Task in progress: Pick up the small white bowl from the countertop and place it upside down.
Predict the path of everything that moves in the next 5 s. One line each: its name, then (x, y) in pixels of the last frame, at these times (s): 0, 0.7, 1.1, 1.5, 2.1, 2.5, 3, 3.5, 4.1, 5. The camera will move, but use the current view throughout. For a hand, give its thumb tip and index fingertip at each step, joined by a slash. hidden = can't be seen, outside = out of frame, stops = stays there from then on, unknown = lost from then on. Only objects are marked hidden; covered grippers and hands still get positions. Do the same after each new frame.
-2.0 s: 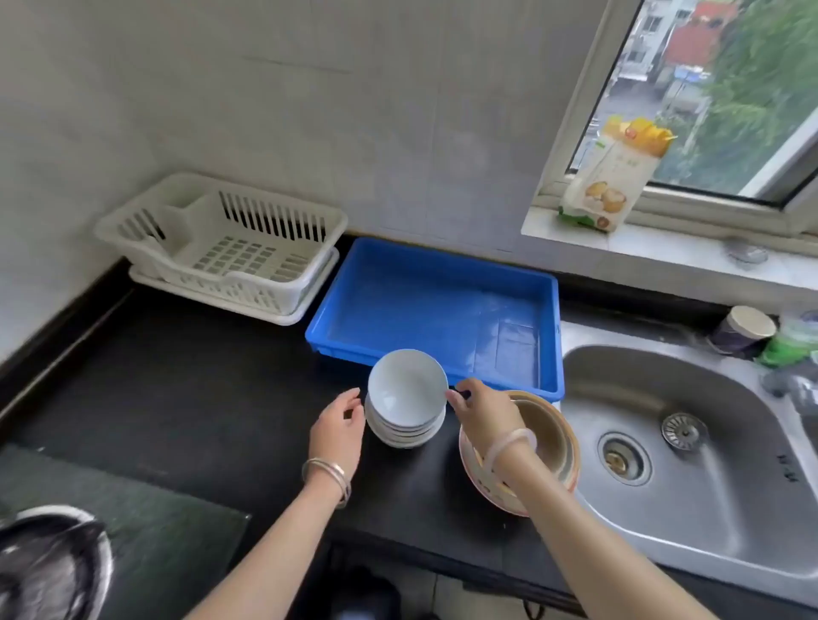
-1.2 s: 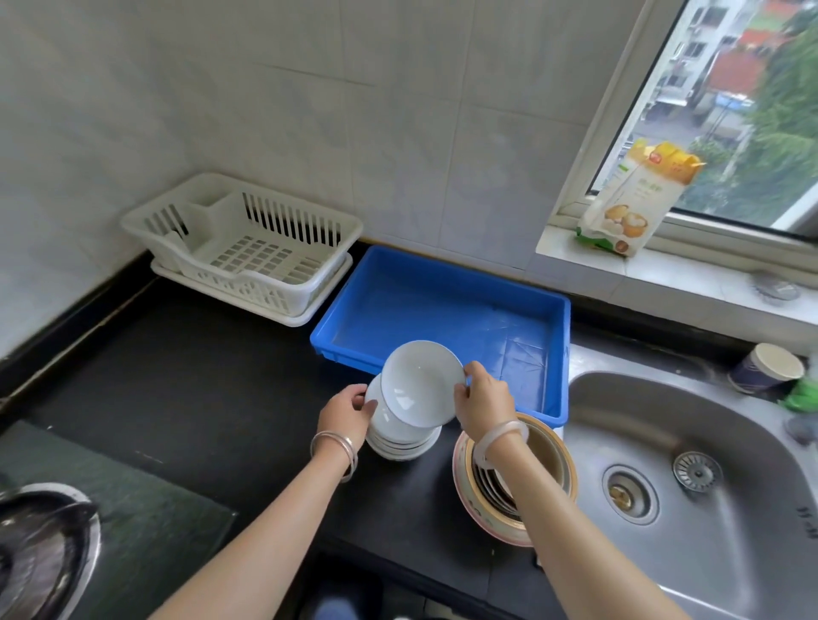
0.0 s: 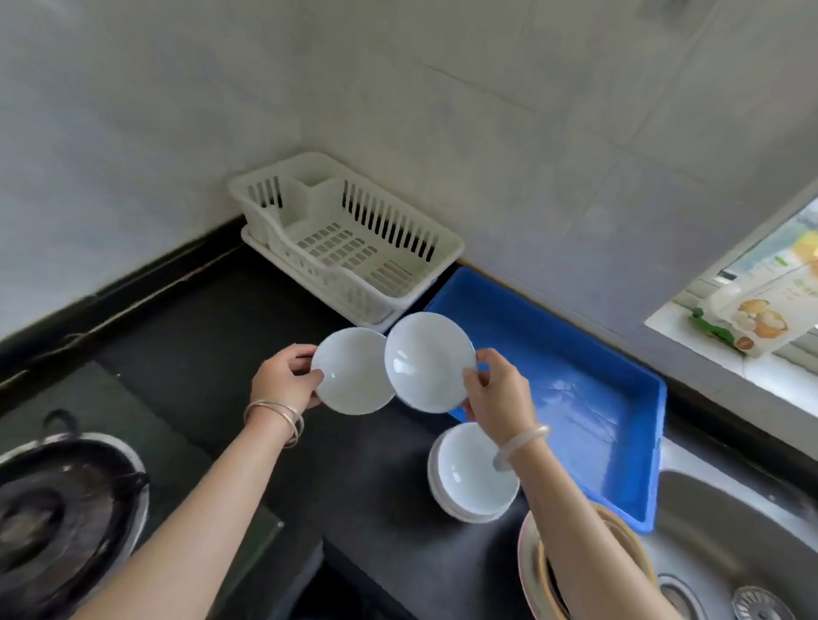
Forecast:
small white bowl: (429, 362) (272, 315) (265, 309) (262, 303) (231, 262) (224, 254) stops
small white bowl: (353, 371) (198, 338) (194, 336) (191, 332) (170, 294) stops
small white bowl: (477, 469) (477, 469) (477, 469) (477, 469) (477, 469) (477, 469) (477, 469) (477, 469) (477, 469) (519, 459)
left hand: (319, 372)/(322, 347) (168, 355)/(158, 341) (167, 354)/(154, 343) (176, 353)/(167, 350) (163, 312)/(150, 311) (163, 308)/(151, 309) (162, 311)/(153, 307) (273, 351)/(276, 343) (445, 453)/(438, 430) (441, 440)/(448, 427)
right hand: (470, 367)/(464, 360) (305, 318)/(304, 315) (292, 315)/(297, 310) (282, 320)/(290, 311) (252, 276)/(257, 272) (245, 267)/(249, 264) (244, 264)/(251, 267) (337, 309)/(327, 315) (504, 458)/(507, 451) (564, 453)/(565, 449)

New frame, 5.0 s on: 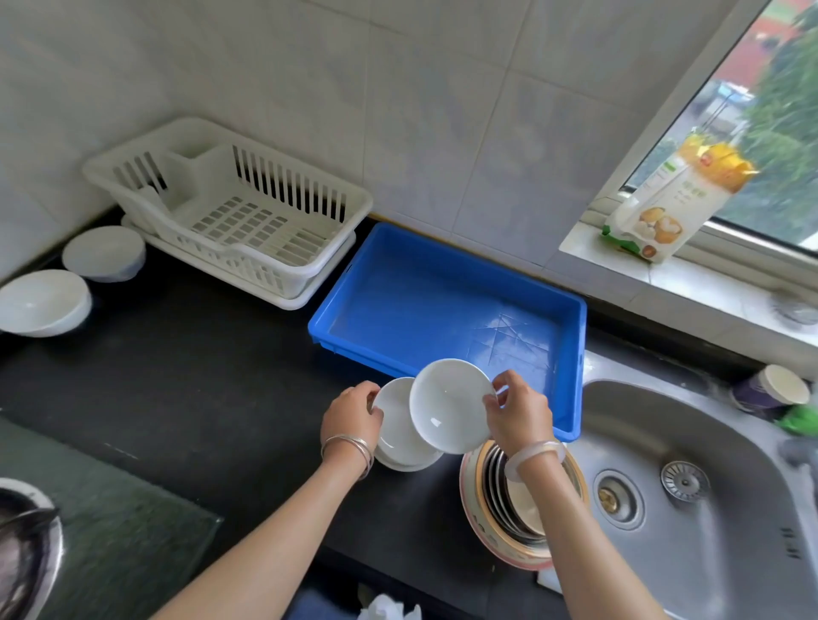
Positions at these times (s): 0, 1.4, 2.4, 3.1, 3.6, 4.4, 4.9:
small white bowl: (452, 405) (217, 319) (178, 294) (161, 281) stops
small white bowl: (401, 422) (119, 361) (99, 340) stops
small white bowl: hidden hidden hidden hidden (402, 437) (402, 437) (413, 422)
left hand: (373, 403)/(379, 389) (88, 389)/(77, 376) (87, 368)/(77, 367) (90, 369)/(80, 368) (138, 383)/(129, 377) (370, 441)/(366, 410) (377, 441)/(374, 419)
right hand: (491, 390)/(492, 386) (242, 313)/(246, 303) (196, 303)/(213, 291) (181, 288)/(197, 279) (217, 303)/(207, 308) (435, 415)/(436, 396) (452, 394)/(451, 389)

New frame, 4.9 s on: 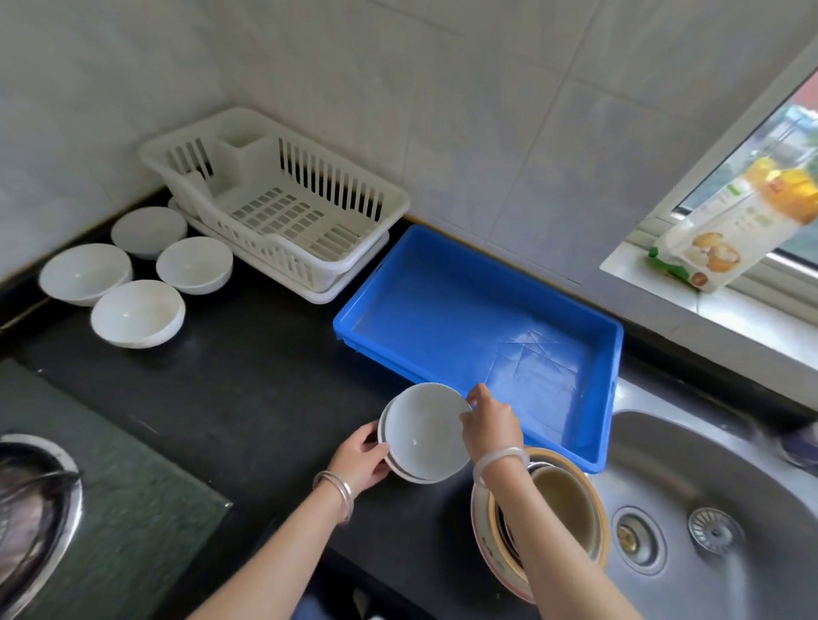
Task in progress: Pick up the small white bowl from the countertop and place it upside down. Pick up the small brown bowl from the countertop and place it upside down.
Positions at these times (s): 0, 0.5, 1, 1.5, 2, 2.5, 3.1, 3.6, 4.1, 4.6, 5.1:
small white bowl: (428, 431) (432, 392) (332, 352) (281, 324) (275, 323) (254, 302) (249, 301) stops
cream-white bowl: (389, 450) (379, 422) (231, 386) (187, 369) (185, 366) (185, 358) stops
small brown bowl: (560, 514) (560, 514) (560, 514) (560, 514) (560, 514) (560, 514) (560, 514) (560, 514) (560, 514) (568, 527) (616, 520)
left hand: (390, 447)/(389, 424) (349, 433)/(347, 408) (196, 414)/(184, 393) (160, 402)/(147, 384) (166, 395)/(158, 387) (168, 388)/(162, 377) (167, 388)/(159, 380) (266, 415)/(271, 404) (496, 470)/(499, 459) (530, 491)/(533, 475) (525, 478)/(527, 483)
right hand: (472, 408)/(471, 402) (467, 390)/(466, 378) (358, 348)/(361, 335) (309, 328)/(309, 317) (296, 335)/(300, 330) (278, 318)/(279, 314) (275, 313)/(279, 312) (326, 331)/(316, 335) (565, 471)/(562, 462) (599, 509)/(610, 516) (635, 516)/(633, 512)

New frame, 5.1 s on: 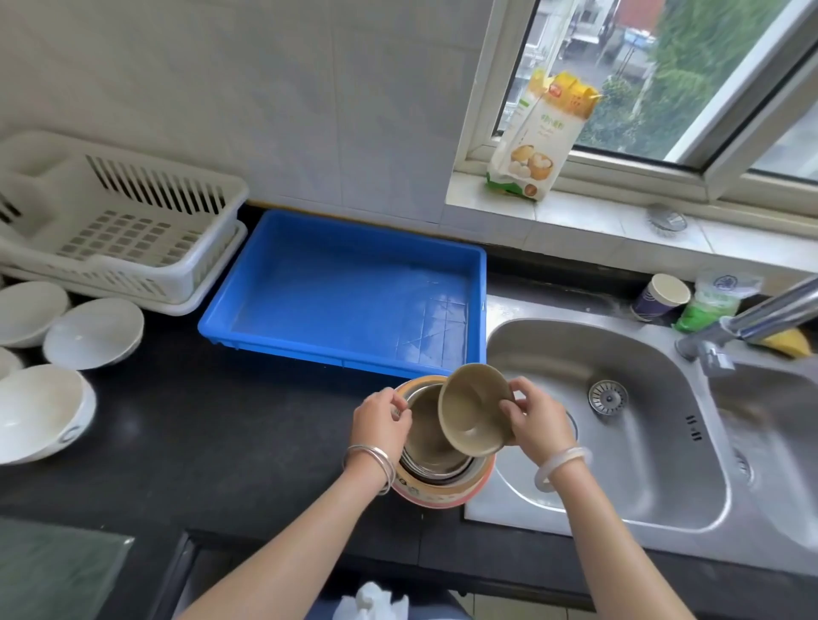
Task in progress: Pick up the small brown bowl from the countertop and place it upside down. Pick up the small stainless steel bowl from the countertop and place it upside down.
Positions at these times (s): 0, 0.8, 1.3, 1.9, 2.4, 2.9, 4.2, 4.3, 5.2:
small brown bowl: (477, 409) (323, 365) (189, 376) (163, 369) (154, 368) stops
small brown bowl: (432, 432) (253, 419) (124, 457) (113, 447) stops
small stainless steel bowl: hidden (412, 416) (412, 416) (412, 416) (412, 416) (412, 416) (463, 419) (468, 418) (350, 374)
small stainless steel bowl: hidden hidden hidden hidden hidden hidden (429, 449) (429, 449) (290, 418)
left hand: (406, 405)/(407, 409) (212, 430)/(209, 431) (87, 489)/(82, 490) (81, 482)/(79, 482) (79, 480)/(76, 472) (128, 452)/(133, 435) (405, 415)/(404, 414) (405, 413)/(405, 414) (244, 432)/(242, 435)
right hand: (503, 402)/(501, 399) (353, 358)/(349, 355) (226, 368)/(226, 359) (193, 374)/(204, 360) (187, 367)/(197, 360) (281, 355)/(267, 360) (497, 409)/(505, 413) (501, 410)/(509, 413) (391, 364)/(388, 359)

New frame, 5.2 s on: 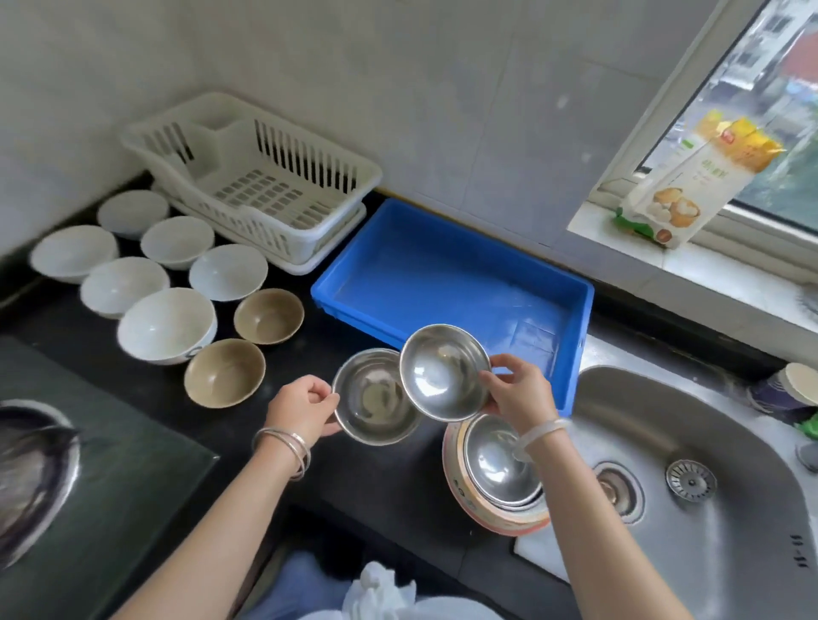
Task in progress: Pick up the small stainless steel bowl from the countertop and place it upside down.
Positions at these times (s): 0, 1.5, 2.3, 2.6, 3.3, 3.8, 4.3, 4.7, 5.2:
small stainless steel bowl: (445, 372) (321, 354) stops
small stainless steel bowl: (377, 396) (278, 425) stops
small stainless steel bowl: (504, 458) (504, 458) (504, 458) (504, 458) (504, 458) (505, 453) (503, 450) (501, 441) (474, 419)
left hand: (335, 396)/(334, 399) (235, 442)/(231, 441) (248, 416)/(247, 401) (386, 408)/(388, 396) (480, 445)/(470, 419) (467, 424)/(477, 402) (464, 422)/(469, 411) (469, 410)/(464, 420) (440, 397)/(436, 407)
right hand: (483, 374)/(480, 368) (351, 355)/(355, 349) (396, 356)/(387, 353) (519, 416)/(516, 415) (550, 451)/(547, 451) (550, 468)/(563, 448) (553, 460)/(538, 449) (539, 452)/(538, 448) (547, 468)/(559, 449)

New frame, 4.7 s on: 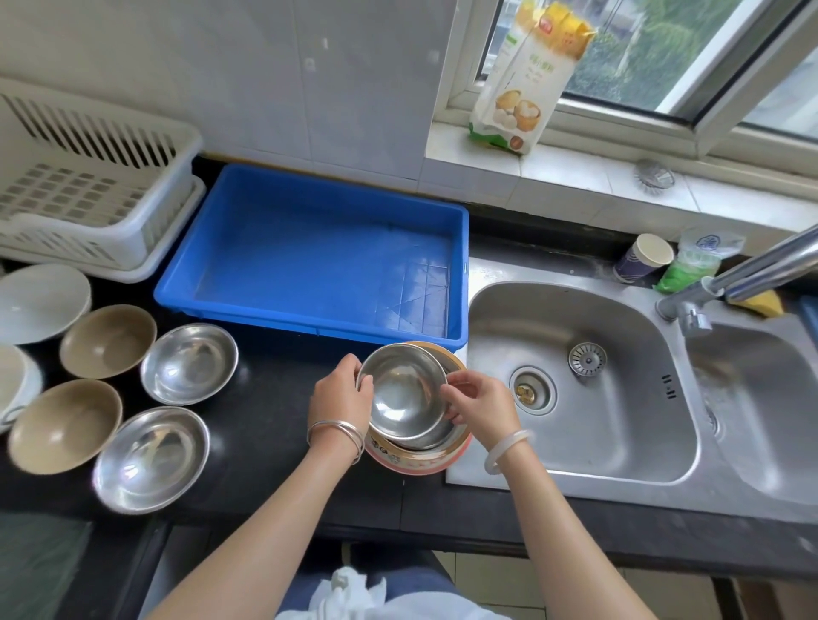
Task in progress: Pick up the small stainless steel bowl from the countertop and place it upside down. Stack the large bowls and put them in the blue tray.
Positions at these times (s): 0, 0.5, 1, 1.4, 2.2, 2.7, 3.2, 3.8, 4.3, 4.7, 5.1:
small stainless steel bowl: (403, 391) (368, 379) (349, 384) (288, 408) (261, 480) (252, 473) (247, 467) stops
small stainless steel bowl: (435, 435) (435, 435) (413, 410) (387, 361) (265, 383) (272, 377) stops
large white bowl with orange rim: (418, 404) (418, 404) (418, 404) (418, 404) (418, 404) (418, 404) (418, 404) (418, 404) (402, 402) (402, 401) (481, 412)
left hand: (366, 371)/(362, 382) (329, 369)/(326, 381) (309, 377)/(306, 390) (245, 411)/(244, 419) (228, 493)/(228, 501) (217, 494)/(224, 496) (193, 503)/(201, 488) (367, 397)/(357, 385) (348, 388)/(351, 376) (347, 375)/(357, 365) (430, 376)/(437, 369)
right hand: (445, 388)/(443, 383) (458, 399)/(465, 377) (471, 379)/(471, 378) (453, 336)/(449, 336) (329, 358)/(326, 363) (318, 357)/(318, 363) (319, 351)/(322, 361) (465, 386)/(467, 369) (452, 403)/(451, 402) (454, 410)/(449, 418) (538, 430)/(530, 428)

